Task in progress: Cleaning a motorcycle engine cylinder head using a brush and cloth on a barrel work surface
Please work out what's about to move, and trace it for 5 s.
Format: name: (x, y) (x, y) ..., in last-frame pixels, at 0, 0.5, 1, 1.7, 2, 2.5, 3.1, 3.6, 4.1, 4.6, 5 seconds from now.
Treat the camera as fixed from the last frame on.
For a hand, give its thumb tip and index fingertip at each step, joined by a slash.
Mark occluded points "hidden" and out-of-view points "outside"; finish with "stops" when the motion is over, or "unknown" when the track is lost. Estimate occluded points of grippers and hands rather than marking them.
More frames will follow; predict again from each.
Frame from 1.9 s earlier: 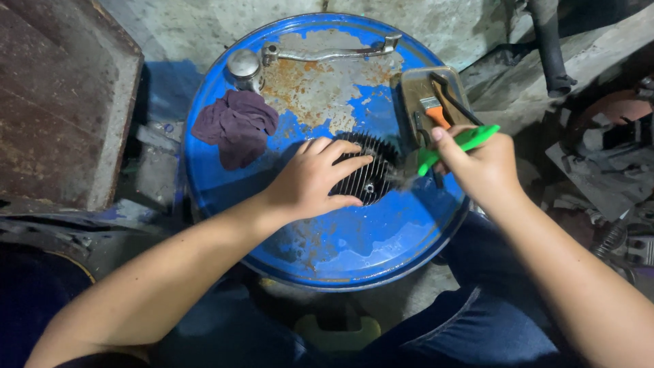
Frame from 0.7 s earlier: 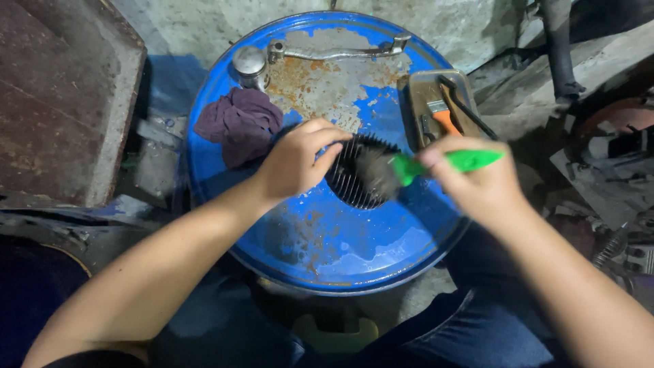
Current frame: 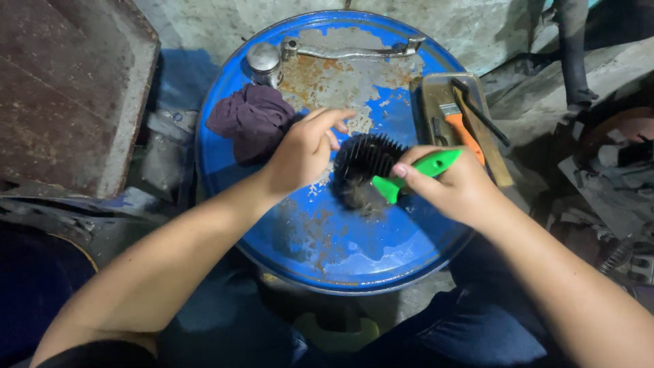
green-handled paintbrush: (403, 179) (380, 181) (395, 162) (400, 160) (416, 149) (424, 149) (403, 168) (402, 167) (425, 149) (440, 139) (432, 145)
left hand: (322, 132)/(354, 115) (318, 123)/(351, 114) (321, 126)/(350, 113) (325, 124)/(345, 115) (325, 127)/(345, 117) (323, 127)/(343, 118) (327, 129)/(346, 121) (328, 129)/(346, 122) stops
right hand: (396, 170)/(396, 173) (368, 168)/(370, 175) (390, 143)/(388, 153) (399, 141)/(397, 152) (415, 131)/(414, 141) (423, 129)/(423, 140) (400, 155)/(399, 164) (402, 158)/(398, 161) (423, 138)/(420, 142) (449, 123)/(438, 136) (436, 128)/(432, 135)

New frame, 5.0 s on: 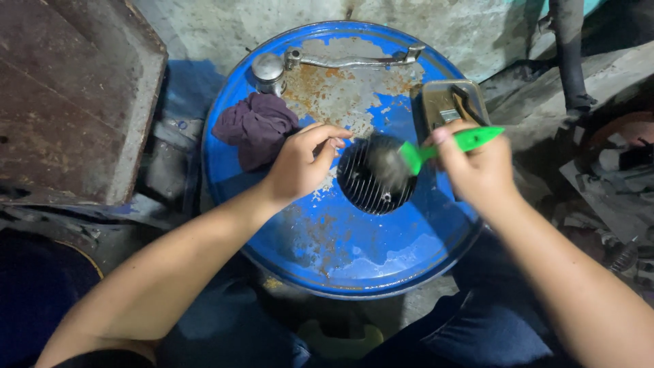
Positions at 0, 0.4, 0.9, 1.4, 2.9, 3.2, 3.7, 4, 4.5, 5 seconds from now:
green-handled paintbrush: (433, 151) (409, 173) (414, 177) (414, 174) (501, 132) (481, 139) (440, 174) (442, 178) (435, 191) (424, 199)
left hand: (332, 139)/(350, 134) (334, 139)/(351, 134) (334, 142)/(351, 137) (338, 145)/(353, 138) (389, 201)/(377, 146) (377, 169)/(366, 154) (361, 205)/(382, 158) (350, 203)/(381, 162) (342, 198)/(379, 162) (345, 198)/(376, 161)
right hand: (437, 135)/(433, 141) (409, 163)/(407, 166) (412, 167)/(410, 173) (415, 164)/(412, 166) (512, 111)/(501, 126) (485, 127)/(475, 126) (443, 176)/(435, 165) (446, 184)/(440, 172) (436, 202)/(430, 188) (421, 210)/(424, 200)

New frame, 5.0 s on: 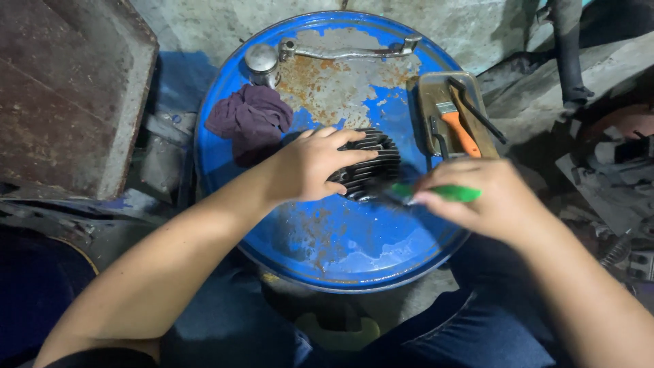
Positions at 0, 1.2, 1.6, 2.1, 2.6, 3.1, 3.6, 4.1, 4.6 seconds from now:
green-handled paintbrush: (420, 192) (408, 182) (418, 182) (435, 160) (454, 133) (513, 100) (472, 94) (457, 105) (491, 87)
left hand: (341, 192)/(372, 154) (357, 145)/(359, 142) (351, 126)/(342, 150) (345, 136)/(356, 145) (340, 134)/(352, 135) (350, 138)/(358, 144) (353, 140)/(341, 158) (354, 141)/(354, 154) (345, 138)/(353, 139)
right hand: (416, 203)/(420, 194) (407, 189)/(413, 182) (414, 182)/(417, 176) (437, 144)/(434, 155) (462, 113)/(456, 126) (527, 84)/(518, 92) (479, 92)/(472, 89) (458, 102)/(458, 103) (502, 79)/(492, 76)

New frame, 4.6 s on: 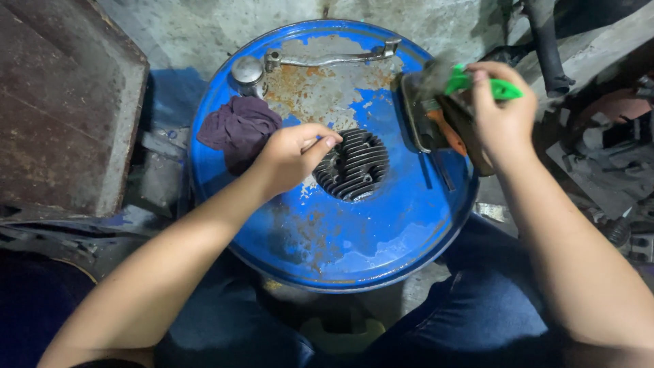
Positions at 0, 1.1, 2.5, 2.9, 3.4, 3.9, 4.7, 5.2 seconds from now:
green-handled paintbrush: (470, 82) (525, 64) (466, 107) (459, 112) (465, 91) (502, 69) (482, 76) (478, 86)
left hand: (333, 141)/(341, 141) (339, 148)/(348, 151) (340, 149)/(347, 155) (337, 147)/(345, 150) (333, 143)/(342, 144) (334, 145)/(342, 147) stops
right hand: (480, 73)/(470, 71) (535, 72)/(525, 55) (476, 88)/(466, 102) (465, 93)/(461, 111) (479, 81)/(471, 86) (518, 72)/(501, 63) (492, 79)/(479, 71) (487, 75)/(475, 77)

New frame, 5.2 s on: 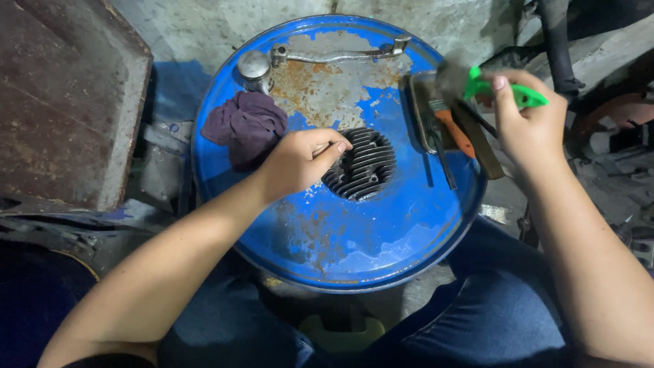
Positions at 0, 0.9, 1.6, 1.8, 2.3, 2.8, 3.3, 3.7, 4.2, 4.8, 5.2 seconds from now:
green-handled paintbrush: (488, 87) (434, 136) (452, 130) (425, 144) (452, 132) (396, 180) (435, 163) (408, 181) (418, 187) (409, 198) (391, 195)
right hand: (498, 76)/(486, 78) (440, 122)/(430, 127) (458, 109)/(446, 126) (426, 131)/(419, 134) (450, 112)/(443, 127) (395, 167)/(393, 174) (436, 137)/(436, 163) (408, 181)/(404, 177) (418, 207)/(411, 188) (410, 221)/(403, 204) (394, 201)/(386, 197)

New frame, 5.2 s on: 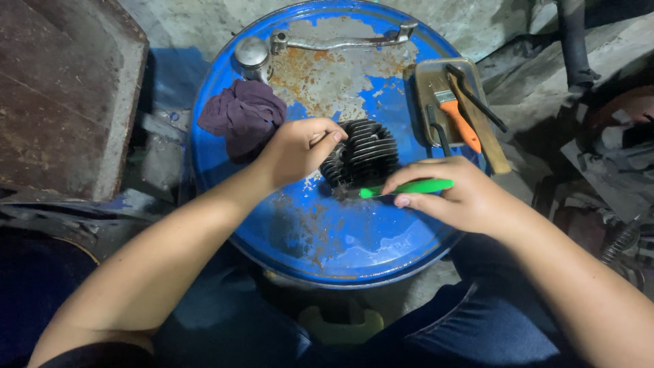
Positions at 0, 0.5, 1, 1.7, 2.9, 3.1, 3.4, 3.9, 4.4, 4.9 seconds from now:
green-handled paintbrush: (390, 190) (417, 177) (422, 168) (404, 184) (358, 160) (375, 147) (353, 157) (357, 152) (371, 129) (370, 124)
left hand: (338, 134)/(344, 140) (335, 136)/(340, 140) (334, 137)/(340, 139) (334, 136)/(342, 137) (316, 102)/(331, 101) (315, 103)/(329, 100) (315, 103)/(329, 100) (317, 105)/(329, 102) (316, 104)/(329, 101) (308, 96)/(321, 93)
right hand: (394, 196)/(385, 192) (420, 192)/(414, 179) (426, 180)/(422, 171) (413, 197)/(401, 184) (353, 146)/(352, 152) (374, 127)/(373, 132) (354, 146)/(354, 151) (356, 138)/(356, 143) (371, 115)/(371, 118) (369, 118)/(369, 118)

